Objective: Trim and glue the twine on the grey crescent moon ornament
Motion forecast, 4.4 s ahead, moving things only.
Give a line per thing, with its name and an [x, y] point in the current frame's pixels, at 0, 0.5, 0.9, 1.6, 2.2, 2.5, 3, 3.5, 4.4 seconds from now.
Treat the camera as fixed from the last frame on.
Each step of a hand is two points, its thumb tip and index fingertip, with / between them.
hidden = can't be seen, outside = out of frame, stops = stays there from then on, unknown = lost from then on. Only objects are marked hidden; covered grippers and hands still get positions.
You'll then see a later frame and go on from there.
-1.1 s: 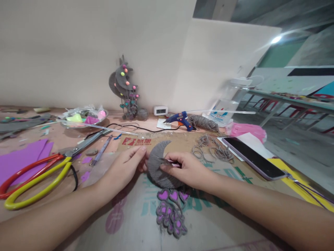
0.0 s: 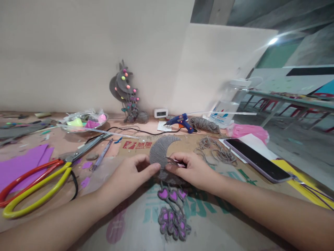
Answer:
grey twine crescent moon ornament with purple hearts: [159, 160] [153, 156] [157, 152] [154, 154] [155, 153] [154, 154] [155, 156] [156, 158] [155, 159]
small metal thread snips: [177, 163] [174, 166] [177, 161] [175, 165] [176, 163] [175, 165] [176, 161] [169, 165] [167, 166]
left hand: [159, 163]/[153, 173] [159, 162]/[158, 164] [155, 167]/[160, 154] [160, 164]/[158, 165] [157, 159]/[155, 170] [157, 158]/[153, 168] [155, 156]/[152, 168] stops
right hand: [165, 166]/[171, 173] [163, 170]/[168, 174] [166, 162]/[171, 169] [164, 168]/[168, 172] [166, 166]/[169, 170] [165, 167]/[167, 170] [164, 164]/[166, 166] [172, 168]/[169, 161] [170, 169]/[167, 162]

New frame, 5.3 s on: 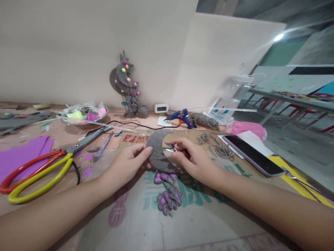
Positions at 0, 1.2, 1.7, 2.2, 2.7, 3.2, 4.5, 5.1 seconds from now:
grey twine crescent moon ornament with purple hearts: [156, 152] [157, 161] [158, 164] [152, 152] [146, 141] [146, 141] [151, 140] [156, 144]
small metal thread snips: [173, 148] [169, 152] [168, 153] [179, 149] [179, 154] [180, 152] [183, 150] [180, 155]
left hand: [154, 148]/[153, 161] [158, 157]/[157, 163] [158, 158]/[157, 164] [154, 148]/[155, 154] [157, 153]/[155, 162] [154, 146]/[151, 157] [152, 146]/[149, 158] [161, 160]/[163, 162]
right hand: [171, 153]/[170, 144] [169, 155]/[167, 150] [170, 155]/[168, 153] [171, 154]/[171, 150] [169, 154]/[173, 163] [170, 153]/[176, 161] [173, 149]/[175, 156] [168, 156]/[171, 161]

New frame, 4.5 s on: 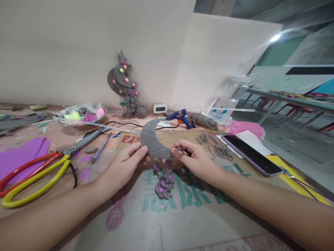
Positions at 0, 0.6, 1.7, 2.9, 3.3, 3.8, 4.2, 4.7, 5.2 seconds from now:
grey twine crescent moon ornament with purple hearts: [149, 140] [155, 144] [156, 146] [156, 148] [157, 148] [155, 146] stops
small metal thread snips: [182, 150] [179, 155] [167, 153] [166, 155] [170, 154] [174, 162] [176, 160] stops
left hand: [150, 146]/[148, 159] [160, 160]/[162, 163] [158, 160]/[158, 167] [158, 161]/[157, 169] [158, 161]/[159, 167] [158, 157]/[157, 162] [155, 152]/[150, 162] [147, 143]/[149, 158] [152, 146]/[148, 158]
right hand: [172, 150]/[174, 156] [167, 157]/[170, 162] [172, 155]/[167, 150] [170, 157]/[167, 151] [171, 155]/[167, 150] [171, 163]/[170, 164] [172, 161]/[171, 163] stops

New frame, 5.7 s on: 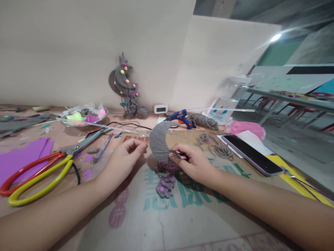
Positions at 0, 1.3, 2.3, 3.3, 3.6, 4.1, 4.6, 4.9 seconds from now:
grey twine crescent moon ornament with purple hearts: [158, 142] [163, 142] [160, 153] [158, 148] [158, 148] [159, 150] [159, 152] [161, 155]
small metal thread snips: [180, 155] [181, 153] [176, 161] [170, 154] [170, 154] [170, 154] [172, 148] [177, 148]
left hand: [150, 142]/[146, 152] [159, 155]/[156, 155] [155, 152]/[154, 161] [158, 158]/[153, 164] [157, 159]/[153, 165] [158, 159]/[154, 166] [158, 158]/[154, 164] [158, 163]/[156, 167]
right hand: [172, 155]/[176, 161] [173, 156]/[170, 156] [169, 162]/[171, 166] [171, 156]/[170, 151] [170, 157]/[170, 152] [170, 157]/[170, 153] [172, 152]/[172, 147] [170, 153]/[172, 152]

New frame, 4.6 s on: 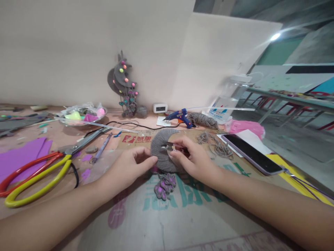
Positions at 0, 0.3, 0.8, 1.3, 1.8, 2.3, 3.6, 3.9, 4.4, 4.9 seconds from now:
grey twine crescent moon ornament with purple hearts: [159, 151] [161, 155] [160, 159] [163, 166] stops
small metal thread snips: [172, 147] [177, 147] [183, 153] [178, 155] [172, 158] [169, 155] stops
left hand: [157, 158]/[154, 163] [158, 163]/[156, 166] [156, 156]/[154, 163] [159, 160]/[162, 160] [157, 158]/[155, 161] [156, 157]/[155, 160] [156, 159]/[154, 161] stops
right hand: [172, 152]/[172, 146] [170, 152]/[172, 151] [174, 155]/[173, 154] [169, 157]/[161, 150] [171, 164]/[166, 153] [171, 157]/[168, 152] stops

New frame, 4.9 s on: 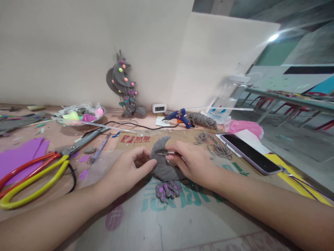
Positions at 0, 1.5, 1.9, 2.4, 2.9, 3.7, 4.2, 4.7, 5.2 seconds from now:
grey twine crescent moon ornament with purple hearts: [160, 165] [160, 163] [156, 156] [153, 154] [153, 157] [153, 156] [155, 138] [117, 95] [107, 74]
small metal thread snips: [169, 154] [171, 152] [176, 148] [169, 151] [167, 151] [172, 139] hidden hidden hidden
left hand: [155, 161]/[153, 163] [155, 160]/[151, 162] [153, 155]/[153, 158] [152, 149]/[148, 154] [153, 151]/[146, 156] [153, 148]/[150, 152] [146, 140]/[146, 140] [77, 72]/[88, 75] [93, 104]/[114, 83]
right hand: [170, 155]/[167, 151] [170, 153]/[167, 149] [168, 157]/[168, 147] [171, 154]/[167, 148] [168, 154]/[166, 149] [176, 142]/[170, 134] [171, 138]/[164, 131] [125, 113]/[106, 127] [120, 105]/[126, 119]

